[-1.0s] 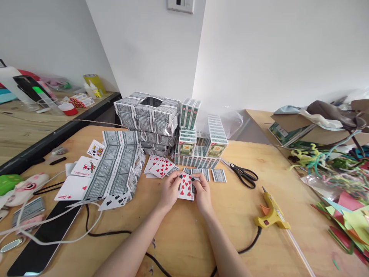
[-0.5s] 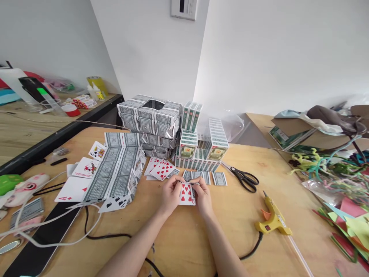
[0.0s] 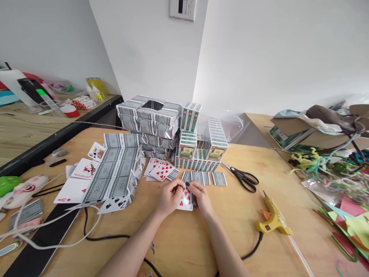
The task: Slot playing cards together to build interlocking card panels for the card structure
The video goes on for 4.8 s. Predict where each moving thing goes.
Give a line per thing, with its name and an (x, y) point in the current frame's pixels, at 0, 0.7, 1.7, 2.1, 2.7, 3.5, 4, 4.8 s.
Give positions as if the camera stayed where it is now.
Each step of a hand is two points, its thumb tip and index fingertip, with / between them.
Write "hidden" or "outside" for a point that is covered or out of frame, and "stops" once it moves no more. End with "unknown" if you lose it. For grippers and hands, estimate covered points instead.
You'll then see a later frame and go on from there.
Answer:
red hearts playing cards being folded together: (186, 198) (181, 191) (177, 192) (178, 193) (176, 193) (182, 191) (183, 186) (185, 185)
left hand: (181, 188)/(184, 190) (181, 182)/(181, 184) (181, 181)/(179, 185) (184, 181)/(183, 185) (181, 179)/(182, 184) (185, 180)/(183, 186) (183, 179)/(181, 184) (186, 182)/(185, 182)
right hand: (188, 186)/(189, 192) (184, 185)/(180, 188) (185, 192)/(176, 191) (183, 185)/(180, 191) (184, 193)/(174, 189) (187, 184)/(186, 190) (190, 182)/(189, 188) (194, 181)/(191, 180)

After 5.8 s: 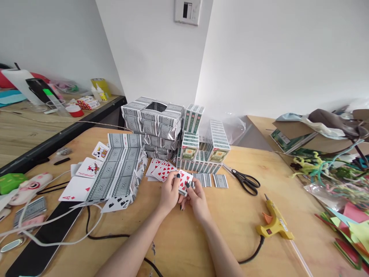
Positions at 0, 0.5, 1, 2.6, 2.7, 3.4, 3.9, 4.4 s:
red hearts playing cards being folded together: (185, 183) (185, 186) (186, 187) (184, 191) stops
left hand: (178, 178)/(181, 177) (179, 180)/(180, 179) (180, 181)/(181, 178) (182, 182)/(183, 181) (183, 181)/(183, 182) (182, 180)/(183, 178) (183, 180)/(185, 183) (185, 183)/(185, 186)
right hand: (188, 185)/(188, 183) (191, 184)/(189, 185) (192, 186)/(190, 182) (191, 186)/(191, 187) (190, 187)/(190, 187) (189, 186)/(185, 189) (189, 190)/(184, 191) (186, 188)/(180, 189)

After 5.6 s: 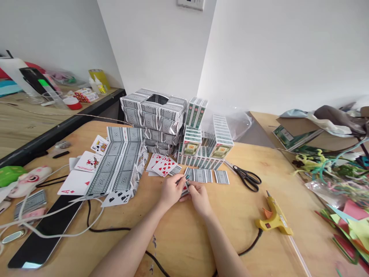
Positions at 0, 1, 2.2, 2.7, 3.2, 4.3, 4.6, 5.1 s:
red hearts playing cards being folded together: (184, 189) (187, 182) (191, 179) (194, 180) (191, 182) (189, 181) (191, 181) (192, 180)
left hand: (185, 178)/(187, 180) (185, 177)/(189, 177) (185, 178)/(190, 175) (189, 182)/(193, 179) (185, 178)/(189, 176) (185, 178)/(187, 175) (186, 179)/(187, 174) (184, 180)/(190, 172)
right hand: (187, 187)/(180, 187) (193, 183)/(191, 181) (195, 181)/(196, 175) (195, 183)/(198, 173) (199, 183)/(195, 176) (196, 181)/(193, 178) (199, 180)/(195, 179) (203, 180)/(199, 178)

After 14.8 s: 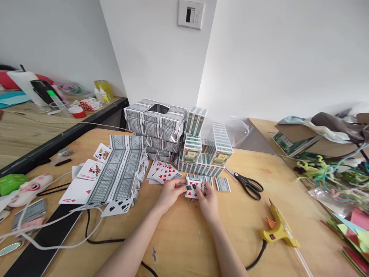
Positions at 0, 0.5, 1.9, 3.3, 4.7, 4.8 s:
left hand: (191, 187)/(191, 182) (191, 190)/(191, 187) (185, 185)/(191, 177) (188, 193)/(193, 186) (184, 183)/(187, 176) (187, 185)/(189, 179)

